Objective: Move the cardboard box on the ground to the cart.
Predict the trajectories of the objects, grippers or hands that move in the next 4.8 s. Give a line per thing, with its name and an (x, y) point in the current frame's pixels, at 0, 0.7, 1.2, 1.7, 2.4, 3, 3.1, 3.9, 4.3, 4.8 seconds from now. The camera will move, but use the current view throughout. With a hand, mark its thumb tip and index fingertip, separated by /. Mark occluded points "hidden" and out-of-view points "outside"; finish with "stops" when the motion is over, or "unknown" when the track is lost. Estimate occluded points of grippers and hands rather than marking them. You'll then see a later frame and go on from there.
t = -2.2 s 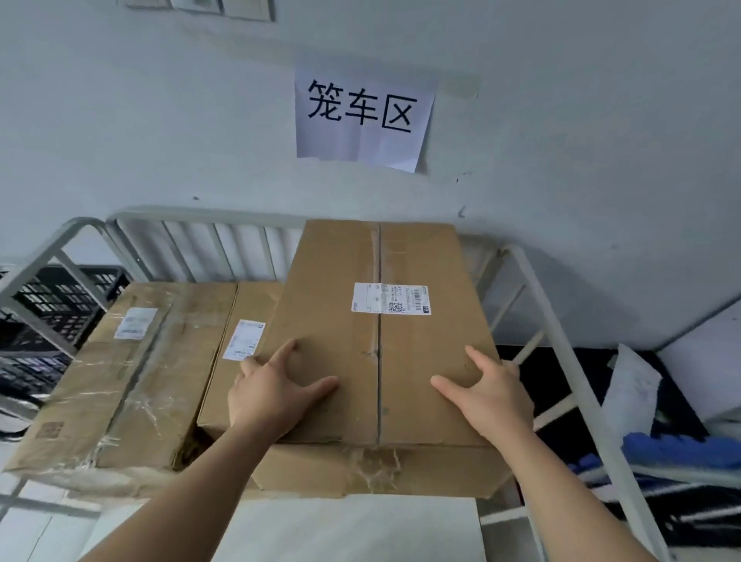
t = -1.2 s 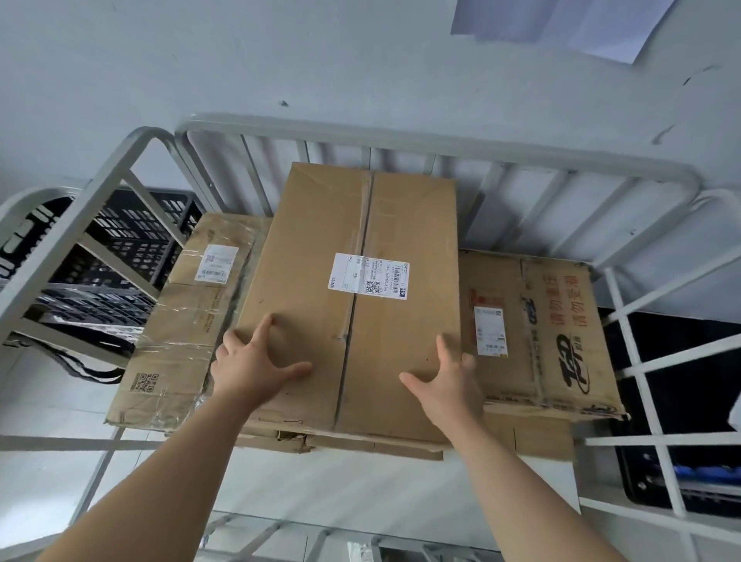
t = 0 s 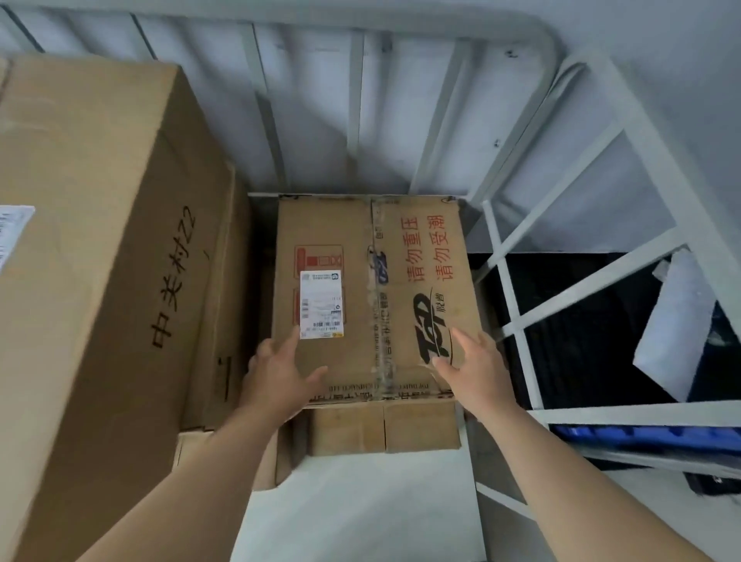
cardboard box with TOP logo and red print: (373, 295) (379, 310) (416, 309) hidden hidden hidden hidden hidden hidden hidden
left hand: (326, 365)/(293, 322) (334, 373)/(280, 328) (302, 410)/(222, 312) unknown
right hand: (434, 353)/(450, 322) (435, 368)/(473, 321) (536, 410)/(605, 328) unknown

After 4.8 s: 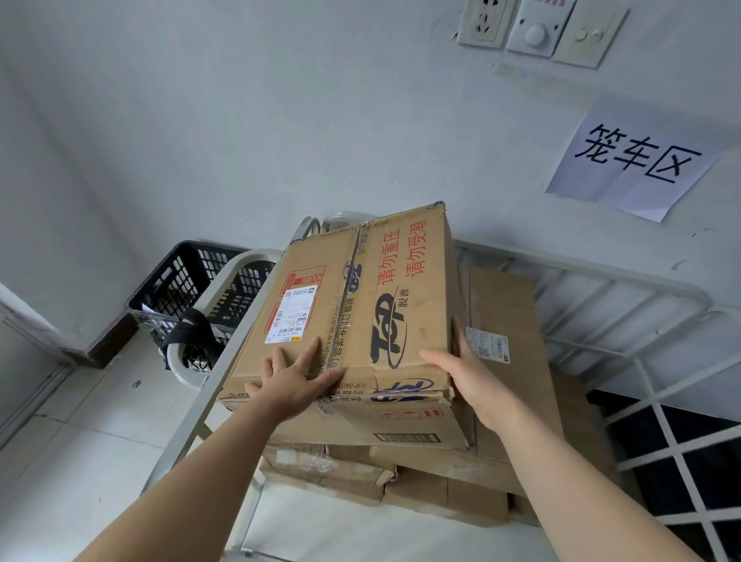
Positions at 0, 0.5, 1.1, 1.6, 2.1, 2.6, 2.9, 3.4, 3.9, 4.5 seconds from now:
large plain cardboard box with white label: (507, 353) (507, 353) (507, 353) (507, 353) (495, 363) (506, 359) (511, 361) (511, 369) (570, 415) (605, 449)
cardboard box with TOP logo and red print: (353, 319) (356, 315) (373, 317) (308, 342) stops
left hand: (344, 369)/(318, 336) (358, 366)/(327, 336) (349, 337)/(338, 333) (437, 397)/(410, 362) (507, 457)/(474, 423) (566, 471)/(533, 432) (516, 442)/(473, 417) (502, 447)/(434, 426) (565, 494)/(483, 468) (588, 526)/(506, 490)
right hand: (417, 347)/(446, 311) (434, 332)/(446, 316) (383, 349)/(400, 319) (483, 388)/(478, 367) (542, 475)/(539, 428) (597, 460)/(584, 413) (601, 456)/(592, 413) (581, 427)/(590, 413) (657, 481)/(669, 460) (711, 537)/(736, 507)

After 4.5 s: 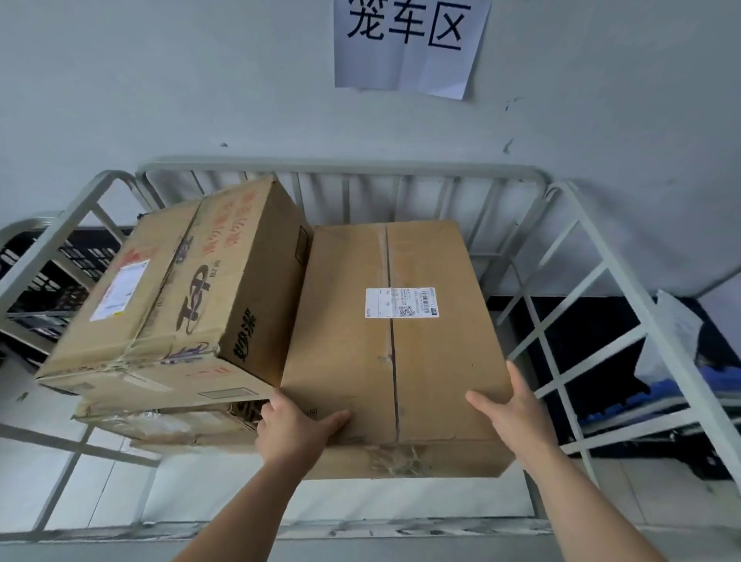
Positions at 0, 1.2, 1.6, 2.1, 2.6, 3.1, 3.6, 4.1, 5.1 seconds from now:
large plain cardboard box with white label: (391, 336) (479, 338) (467, 332) stops
cardboard box with TOP logo and red print: (185, 295) (185, 295) (185, 295) (185, 295) (185, 295) (185, 295) (195, 290) (221, 279) (491, 271)
left hand: (350, 410)/(283, 397) (463, 372)/(415, 373) (456, 379)/(409, 367) (445, 389)/(402, 370) (446, 336)/(429, 325) (313, 274)/(293, 257) (163, 324)/(131, 293) (177, 303)/(152, 275) (444, 293)/(405, 276)
right hand: (466, 391)/(505, 359) (539, 357)/(559, 342) (518, 369)/(545, 354) (506, 381)/(532, 364) (498, 337)/(507, 319) (385, 277)/(391, 258) (268, 321)/(291, 298) (298, 302)/(323, 281) (534, 287)/(549, 269)

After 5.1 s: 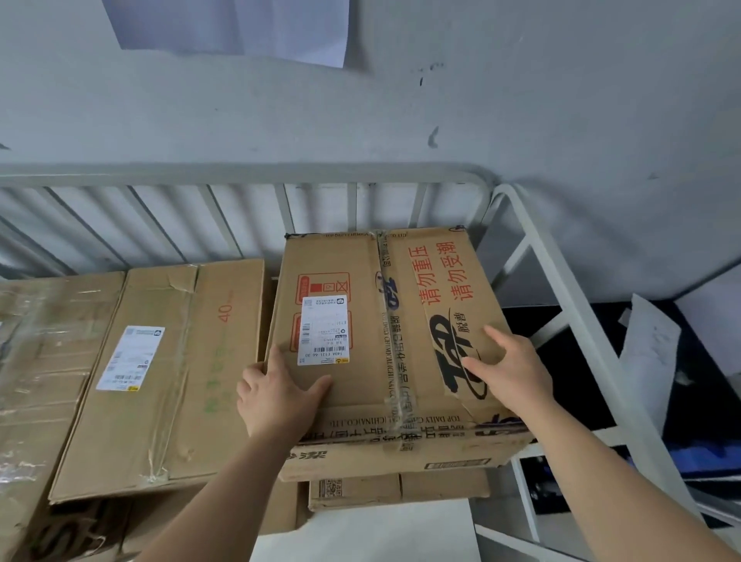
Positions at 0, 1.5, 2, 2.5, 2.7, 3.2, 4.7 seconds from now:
cardboard box with TOP logo and red print: (394, 342) (383, 356) stops
left hand: (328, 373)/(274, 345) outside unknown
right hand: (463, 355)/(487, 321) outside/(69, 467) unknown

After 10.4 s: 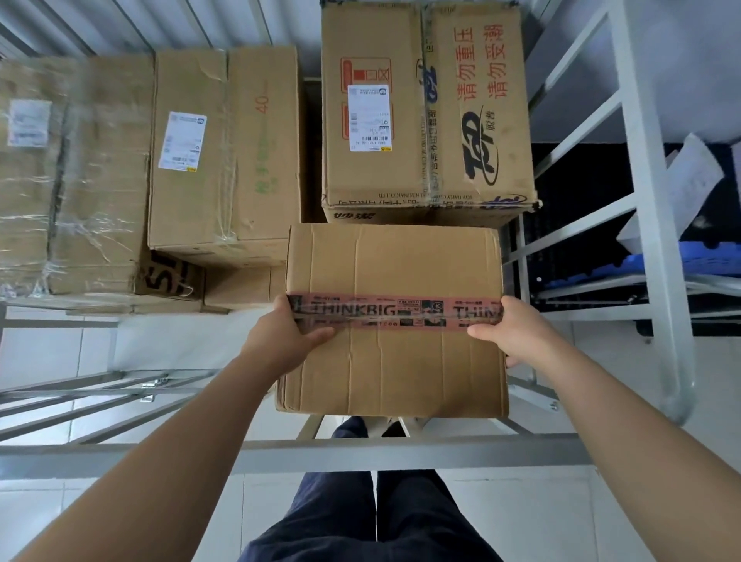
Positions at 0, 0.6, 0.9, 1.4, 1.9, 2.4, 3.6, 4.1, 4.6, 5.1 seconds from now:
cardboard box with pink THINKBIG tape: (394, 320) (389, 320) (341, 325) (289, 310) (305, 303) (410, 297) (417, 311) (300, 321) (216, 301) (202, 289)
left hand: (333, 330)/(303, 305) (325, 330)/(294, 305) (280, 339)/(244, 315) (223, 331)/(189, 312) (237, 304)/(197, 278) (343, 327)/(308, 281) (355, 319)/(309, 293) (233, 348)/(186, 312) (146, 328)/(115, 290) (121, 316)/(105, 290)
right hand: (467, 326)/(480, 318) (461, 329)/(476, 316) (418, 325)/(432, 311) (360, 299)/(380, 287) (385, 305)/(413, 266) (479, 304)/(496, 298) (490, 308)/(509, 300) (385, 311)/(397, 292) (288, 280)/(303, 273) (280, 284)/(300, 270)

